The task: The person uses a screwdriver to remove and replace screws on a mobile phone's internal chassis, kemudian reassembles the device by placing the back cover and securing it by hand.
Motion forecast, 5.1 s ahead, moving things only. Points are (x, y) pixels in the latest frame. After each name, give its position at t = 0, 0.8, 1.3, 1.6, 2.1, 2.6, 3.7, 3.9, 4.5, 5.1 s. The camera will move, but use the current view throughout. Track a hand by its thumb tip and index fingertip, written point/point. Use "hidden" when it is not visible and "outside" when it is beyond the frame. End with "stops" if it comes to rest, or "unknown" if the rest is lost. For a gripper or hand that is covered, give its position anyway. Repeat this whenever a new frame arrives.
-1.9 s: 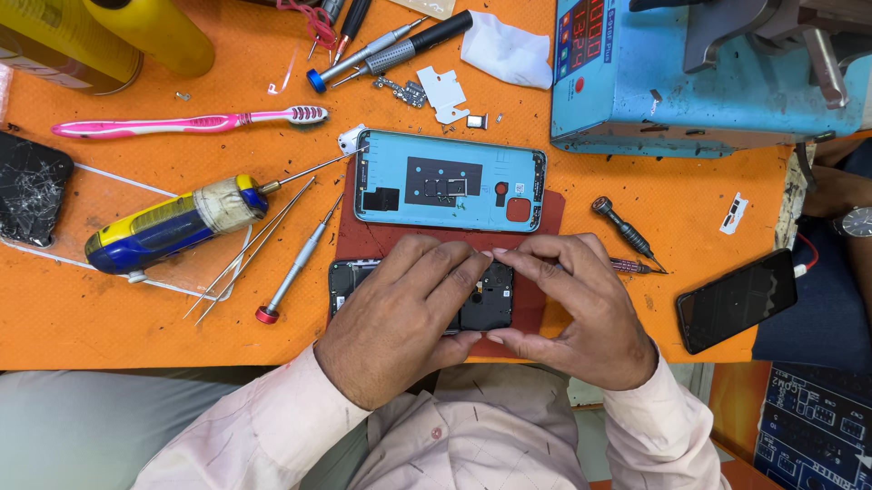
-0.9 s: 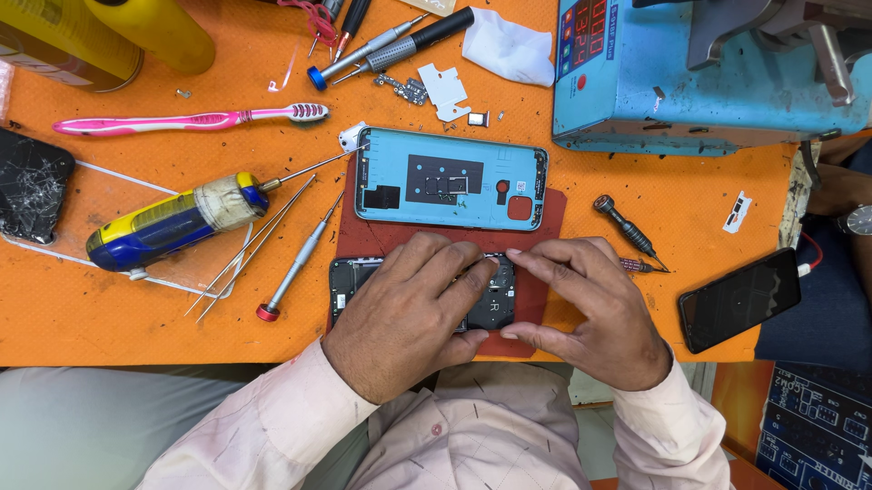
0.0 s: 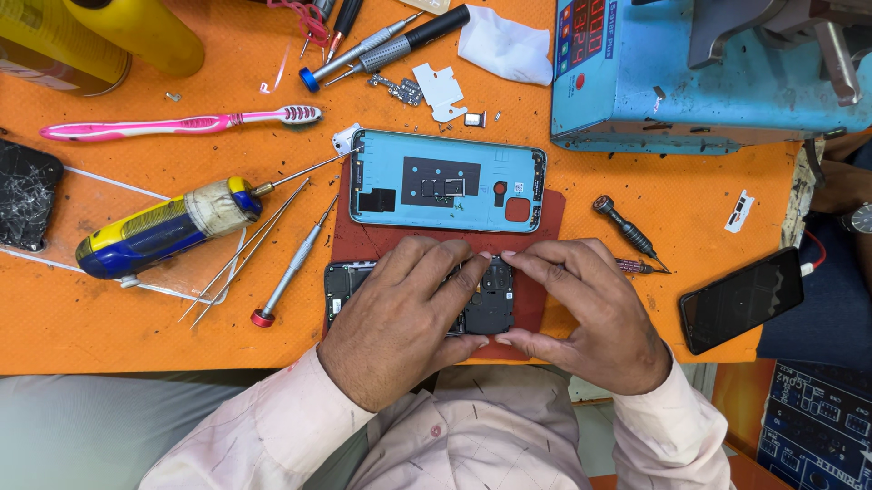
silver precision screwdriver with red cap: (297, 261) (297, 261) (297, 261) (297, 261) (297, 261) (297, 261) (297, 261) (297, 261) (273, 259) (224, 288)
opened black phone chassis with battery: (418, 297) (419, 299) (420, 296) (420, 296) (420, 299) (421, 296) (392, 312) (394, 307) (370, 293) (381, 290)
left hand: (478, 349)/(482, 255) (478, 359)/(484, 265) (480, 339)/(484, 269) (477, 331)/(484, 267) (479, 330)/(484, 267) (475, 329)/(473, 260) (383, 304)/(377, 258) (231, 294)/(197, 259) (266, 312)/(241, 288) (212, 315)/(189, 302)
right hand: (507, 343)/(510, 255) (506, 349)/(509, 259) (507, 330)/(508, 258) (505, 324)/(510, 261) (526, 348)/(513, 313) (534, 344)/(517, 302) (479, 345)/(491, 246) (481, 334)/(494, 242) (446, 334)/(489, 251) (574, 318)/(577, 288)

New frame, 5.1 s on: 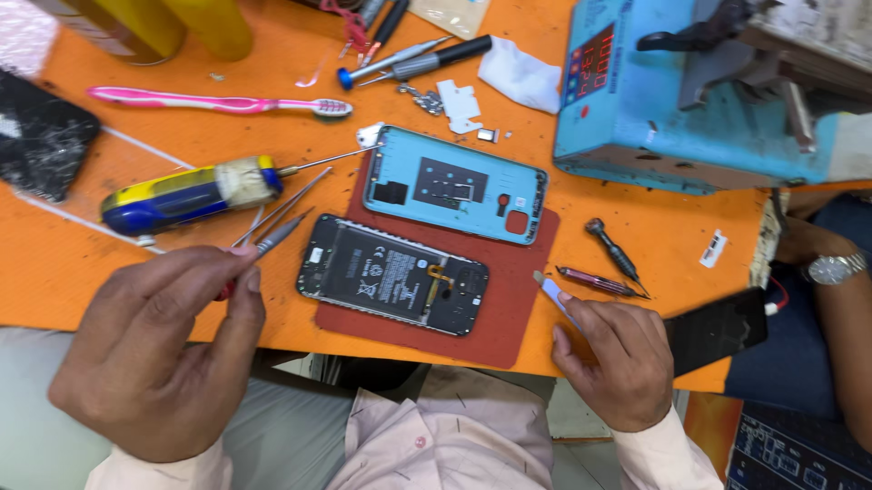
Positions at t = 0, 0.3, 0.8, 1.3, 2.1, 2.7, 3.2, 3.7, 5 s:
silver precision screwdriver with red cap: (256, 253) (265, 228) (311, 210) (402, 198) (385, 247) (389, 253) (453, 279) hidden hidden
lavender-handled blade knife: (568, 308) (573, 295) (617, 275) hidden hidden hidden hidden hidden hidden
left hand: (241, 277)/(227, 258) (285, 218)/(251, 180) (363, 218)/(269, 148) (435, 212)/(373, 131) (418, 260)/(352, 188) (423, 264)/(362, 192) (453, 305)/(496, 255) (449, 281)/(513, 238) (466, 284)/(510, 227)
right hand: (565, 328)/(570, 298) (581, 304)/(581, 283) (615, 235)/(636, 221) (510, 175)/(520, 152) (495, 207)/(504, 184) (498, 203)/(504, 178) (496, 201)/(505, 175) (484, 212)/(488, 197) (495, 198)/(502, 181)

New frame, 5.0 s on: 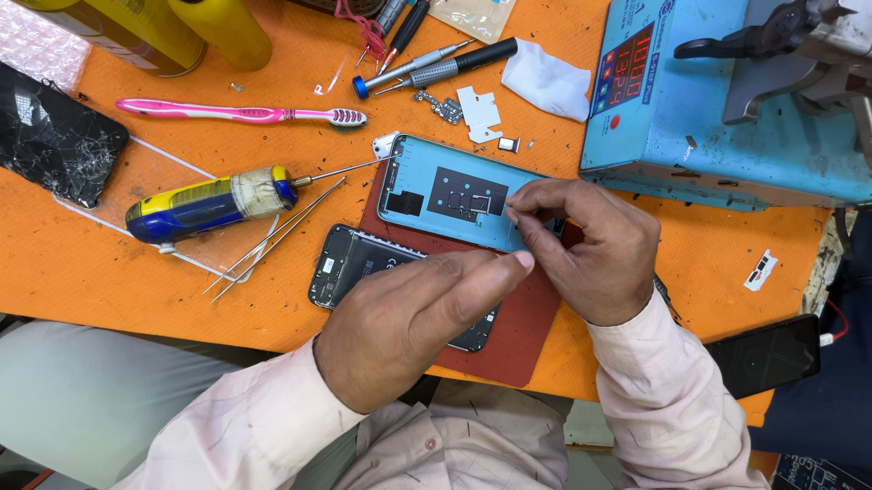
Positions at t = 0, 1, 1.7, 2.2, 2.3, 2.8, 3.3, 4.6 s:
silver precision screwdriver with red cap: hidden (414, 254) (425, 267) (438, 273) (414, 290) (415, 359) (423, 370) (455, 370)
left hand: (476, 309)/(521, 258) (437, 270)/(400, 215) (450, 275)/(400, 235) (455, 283)/(401, 259) (446, 293)/(389, 248) (441, 359)/(396, 350) (434, 371)/(432, 381) (443, 401)/(472, 392)
right hand: (516, 213)/(524, 196) (490, 240)/(504, 174) (471, 259)/(490, 175) (465, 277)/(484, 177) (477, 280)/(485, 183) (490, 241)/(485, 215) (494, 240)/(491, 219) (485, 233)/(492, 218)

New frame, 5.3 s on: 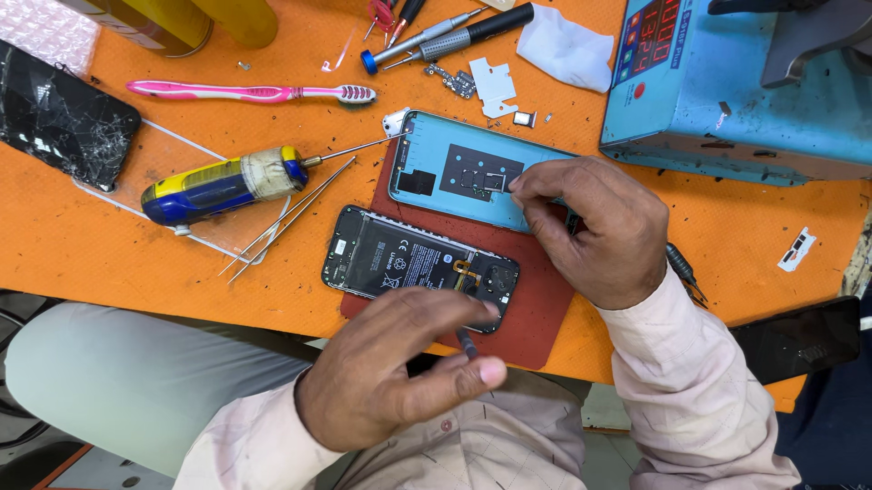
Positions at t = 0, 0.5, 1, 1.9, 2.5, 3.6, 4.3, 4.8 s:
silver precision screwdriver with red cap: (467, 344) (433, 277) (437, 223) (456, 233) (529, 267) (555, 272) (548, 270) (562, 282)
left hand: (467, 381)/(494, 371) (447, 300)/(409, 231) (466, 233)/(381, 173) (477, 239)/(421, 211) (517, 295)/(547, 268) (561, 299)/(609, 277) (557, 281)/(617, 269) (548, 317)/(607, 296)
right hand: (523, 193)/(533, 189) (509, 211)/(522, 166) (501, 224)/(517, 163) (500, 241)/(530, 149) (578, 180)/(601, 109) (558, 178)/(559, 147) (550, 180)/(550, 149) (552, 178)/(551, 147)

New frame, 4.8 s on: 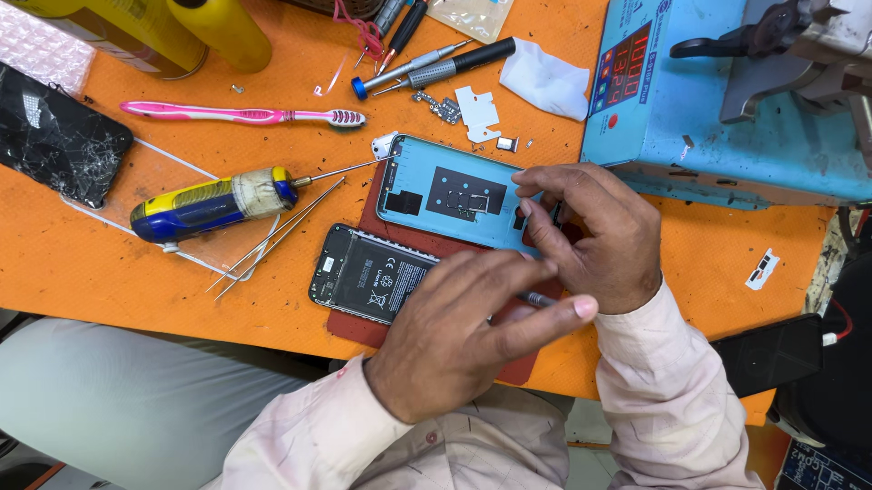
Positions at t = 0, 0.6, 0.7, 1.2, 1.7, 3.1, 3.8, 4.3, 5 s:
silver precision screwdriver with red cap: (537, 299) (522, 295) (522, 293) (486, 288) (496, 297) (508, 312) (523, 345) (439, 299) (397, 271)
left hand: (526, 334)/(576, 312) (516, 324)/(560, 300) (520, 314)/(569, 299) (494, 306)/(479, 267) (493, 317)/(482, 284) (507, 335)/(547, 314) (529, 372)/(565, 372) (466, 305)/(427, 282) (437, 278)/(343, 256)
right hand: (528, 203)/(526, 175) (530, 201)/(528, 176) (530, 201)/(525, 176) (532, 199)/(526, 172) (531, 200)/(527, 175) (481, 224)/(488, 213) (511, 202)/(523, 191) (479, 238)/(494, 190) (461, 264)/(478, 208)

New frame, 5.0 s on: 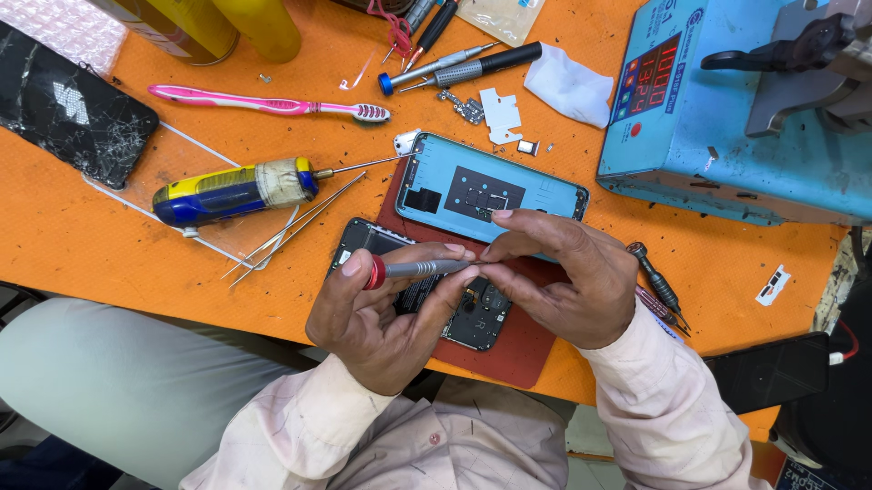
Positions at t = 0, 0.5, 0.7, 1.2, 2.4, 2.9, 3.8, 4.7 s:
silver precision screwdriver with red cap: (422, 268) (425, 272) (416, 272) (411, 293) (485, 365) (515, 402) (506, 395) (516, 400)
left hand: (457, 277)/(375, 251) (454, 278)/(374, 266) (453, 288)/(359, 265) (398, 300)/(432, 274) (480, 385)/(497, 375) (519, 434)/(544, 434) (536, 413)/(556, 426) (485, 393)/(544, 433)
right hand: (482, 265)/(506, 209) (484, 266)/(512, 207) (487, 266)/(515, 204) (488, 317)/(517, 198) (542, 272)/(568, 175) (537, 211)/(541, 201) (504, 215)/(509, 200) (531, 200)/(543, 194)

